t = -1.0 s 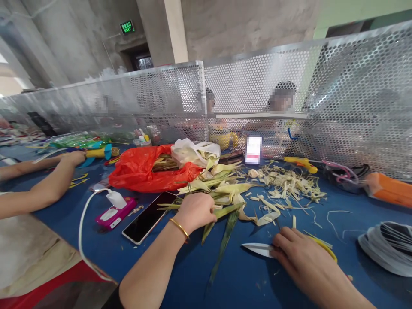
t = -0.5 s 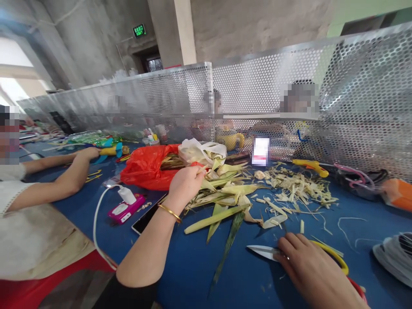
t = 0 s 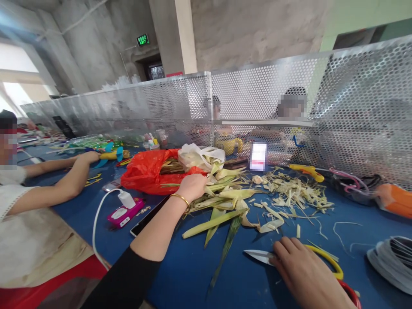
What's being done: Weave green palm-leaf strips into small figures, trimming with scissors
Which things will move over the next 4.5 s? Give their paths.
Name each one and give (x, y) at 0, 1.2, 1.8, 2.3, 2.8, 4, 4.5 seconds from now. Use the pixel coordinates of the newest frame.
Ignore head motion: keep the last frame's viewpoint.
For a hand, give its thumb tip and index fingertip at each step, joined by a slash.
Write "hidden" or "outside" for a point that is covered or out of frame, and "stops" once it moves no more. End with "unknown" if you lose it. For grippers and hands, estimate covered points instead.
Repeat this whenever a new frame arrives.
scissors with red and yellow handles: (272, 259) (272, 259) (272, 259) (272, 259) (272, 259) (313, 229) (314, 238)
wide pale palm-leaf piece: hidden (242, 149) (287, 222) (293, 218) (295, 225) (259, 205) (270, 215)
left hand: (204, 188)/(206, 189) (243, 155)/(242, 158) (292, 210)/(283, 216) (286, 211)/(280, 220) (294, 226)/(277, 229) (266, 197)/(259, 201) (282, 210)/(276, 210)
right hand: (272, 252)/(277, 260) (276, 255)/(276, 258) (293, 235)/(286, 234) (309, 217)/(309, 228) (328, 217)/(325, 229) (319, 251)/(306, 222) (316, 254)/(306, 228)

